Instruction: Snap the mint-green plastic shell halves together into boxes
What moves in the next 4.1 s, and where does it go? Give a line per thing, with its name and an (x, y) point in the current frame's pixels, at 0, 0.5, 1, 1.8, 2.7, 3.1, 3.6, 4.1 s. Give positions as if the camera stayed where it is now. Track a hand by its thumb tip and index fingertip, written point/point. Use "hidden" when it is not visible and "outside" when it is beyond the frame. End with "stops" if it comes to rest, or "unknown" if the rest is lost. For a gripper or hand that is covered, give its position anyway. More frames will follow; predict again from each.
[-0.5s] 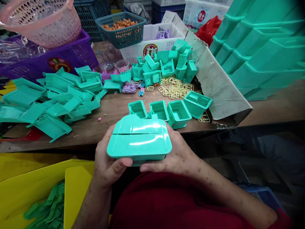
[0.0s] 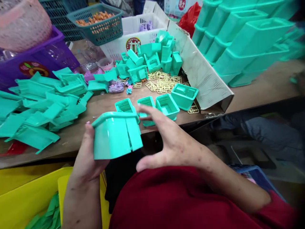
mint-green two-part box: (117, 135) (130, 137) (139, 138) (137, 150) (142, 139) (139, 136) (151, 145) (152, 140)
left hand: (92, 126)/(119, 121) (81, 160)/(115, 117) (154, 164)/(116, 118) (150, 209)/(113, 130) (154, 194)/(115, 116) (163, 157)/(125, 109) (165, 152)/(139, 118) (166, 150)/(137, 114)
right hand: (130, 176)/(127, 119) (138, 165)/(136, 111) (159, 134)/(144, 106) (170, 126)/(148, 119) (182, 102)/(153, 110) (161, 116)/(142, 113) (168, 119)/(142, 126) (172, 107)/(147, 119)

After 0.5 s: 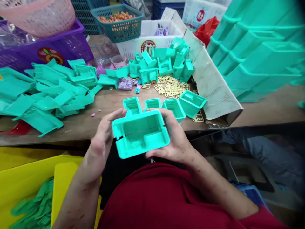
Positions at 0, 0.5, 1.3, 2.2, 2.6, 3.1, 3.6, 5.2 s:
mint-green two-part box: (141, 134) (150, 136) (151, 147) (154, 137) (150, 134) (160, 146) (162, 140) (145, 121)
left hand: (96, 146)/(127, 113) (161, 164)/(134, 113) (159, 205)/(131, 124) (160, 193)/(132, 111) (170, 160)/(141, 106) (172, 155)/(153, 117) (172, 153)/(153, 113) unknown
right hand: (144, 162)/(149, 110) (172, 136)/(156, 106) (187, 128)/(162, 120) (199, 108)/(167, 111) (177, 119)/(156, 112) (183, 123)/(154, 125) (190, 112)/(160, 120) (145, 133)/(147, 106)

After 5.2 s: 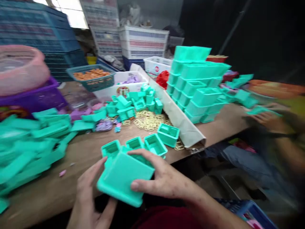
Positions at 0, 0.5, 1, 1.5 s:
mint-green two-part box: (126, 177) (247, 115) (185, 142) (226, 126)
right hand: (128, 196)/(127, 155) (235, 126)/(255, 103) (185, 149)/(191, 125) (221, 127)/(232, 122)

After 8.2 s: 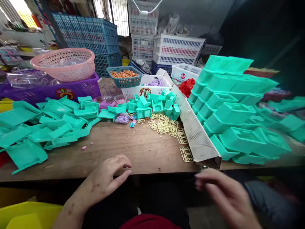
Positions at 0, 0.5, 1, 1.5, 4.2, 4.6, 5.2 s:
mint-green shallow shell half: (71, 132) (71, 132) (65, 133) (61, 134) hidden hidden (138, 175)
mint-green shell half with rounded bump: hidden hidden hidden hidden (132, 184) (157, 185) (147, 164)
left hand: (127, 169)/(130, 169) (80, 147)/(72, 137) (64, 139)/(64, 138) (33, 142)/(36, 144) unknown

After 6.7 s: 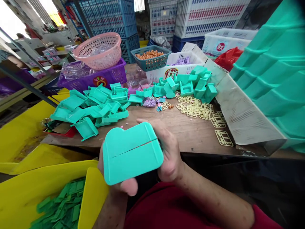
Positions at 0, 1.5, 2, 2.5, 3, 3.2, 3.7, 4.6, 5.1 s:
mint-green shallow shell half: (135, 165) (204, 164) (210, 168) (190, 165) (168, 143) (160, 158) (155, 142) (175, 174) (162, 209)
mint-green shell half with rounded bump: (129, 138) (195, 136) (195, 141) (177, 139) (162, 128) (156, 143) (165, 156) (196, 209) (205, 187)
right hand: (154, 193)/(136, 123) (281, 160)/(210, 132) (268, 145)/(213, 134) (240, 141)/(193, 135) unknown

